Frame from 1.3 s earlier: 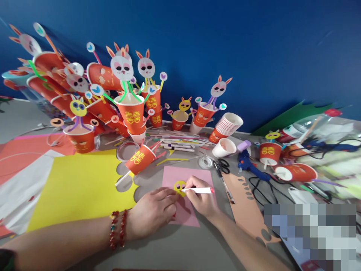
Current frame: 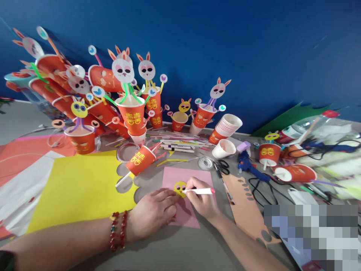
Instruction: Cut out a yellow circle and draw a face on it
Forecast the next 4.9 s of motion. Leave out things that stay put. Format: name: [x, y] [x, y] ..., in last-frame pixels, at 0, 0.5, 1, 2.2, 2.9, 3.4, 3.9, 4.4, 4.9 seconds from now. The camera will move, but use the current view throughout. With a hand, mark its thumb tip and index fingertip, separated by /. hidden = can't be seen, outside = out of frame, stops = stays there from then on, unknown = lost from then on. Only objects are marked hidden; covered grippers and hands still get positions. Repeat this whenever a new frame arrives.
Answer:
white marker with red end: [200, 191] [199, 190] [199, 190] [199, 191] [199, 191] [206, 187] [217, 181] [252, 206] [256, 220]
red marker cap: [174, 219] [174, 219] [174, 219] [173, 219] [173, 219] [173, 218] [175, 211] [199, 197] [212, 217]
left hand: [177, 216]/[174, 212] [177, 218]/[175, 212] [176, 216]/[174, 212] [176, 214]/[174, 212] [177, 215]/[175, 212] [176, 214]/[176, 211] [181, 213]/[179, 208] [212, 203]/[207, 201] [234, 233]/[211, 227]
right hand: [189, 189]/[190, 194] [188, 188]/[190, 194] [188, 188]/[190, 194] [189, 189]/[191, 194] [189, 188]/[191, 195] [192, 186]/[193, 190] [206, 173]/[201, 178] [233, 195]/[226, 204] [235, 210]/[224, 220]

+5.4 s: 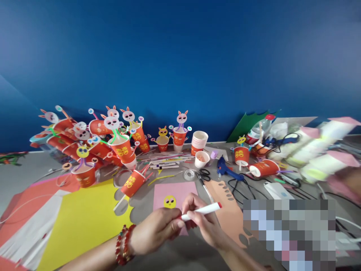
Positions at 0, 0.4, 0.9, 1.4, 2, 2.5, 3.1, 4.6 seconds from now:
white marker with red end: [201, 211] [195, 227] hidden hidden [192, 168] [187, 165] [171, 168] [171, 168]
red marker cap: [179, 218] [173, 230] hidden hidden [180, 164] [182, 164] [160, 168] [160, 168]
left hand: [185, 220]/[179, 237] [184, 240]/[171, 241] [173, 232]/[167, 235] [177, 240]/[166, 246] [162, 212]/[166, 206] [159, 221]/[163, 220] [157, 221]/[160, 225] [168, 210]/[170, 198]
right hand: [186, 212]/[186, 218] [197, 221]/[197, 230] [173, 241]/[179, 245] [172, 249]/[178, 251] [197, 170]/[195, 171] [190, 163]/[189, 165] [187, 191]/[184, 192] [180, 207]/[175, 198]

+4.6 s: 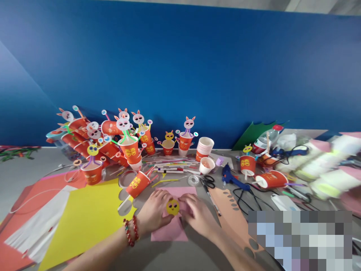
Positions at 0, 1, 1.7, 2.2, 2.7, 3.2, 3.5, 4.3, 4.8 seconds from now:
left hand: [171, 214]/[173, 202] [172, 202]/[169, 210] [172, 201]/[169, 210] [171, 200]/[168, 208] [170, 202]/[169, 209] [165, 201]/[167, 205] [163, 203]/[165, 203] [169, 208]/[172, 199] [168, 209]/[171, 198]
right hand: [183, 212]/[179, 202] [181, 202]/[184, 208] [182, 201]/[186, 209] [183, 201]/[186, 210] [183, 201]/[187, 210] [184, 202]/[186, 210] [184, 205]/[186, 212] [184, 206]/[185, 211] [211, 194]/[211, 193]

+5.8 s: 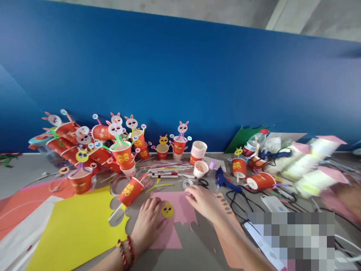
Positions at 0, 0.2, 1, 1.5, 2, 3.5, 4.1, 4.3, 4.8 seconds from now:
white marker with red end: [169, 176] [169, 176] [169, 176] [172, 164] [183, 227] [182, 209] stops
red marker cap: [159, 176] [159, 176] [159, 176] [168, 162] [162, 228] hidden hidden hidden hidden
left hand: [162, 217]/[167, 204] [163, 217]/[166, 204] [162, 219]/[166, 204] [164, 216]/[164, 200] [165, 226]/[161, 230] [164, 234]/[164, 230] stops
right hand: [189, 195]/[186, 195] [174, 192]/[172, 191] [181, 173]/[179, 175] [173, 166]/[173, 166] [186, 250]/[172, 228] [173, 207]/[174, 213] stops

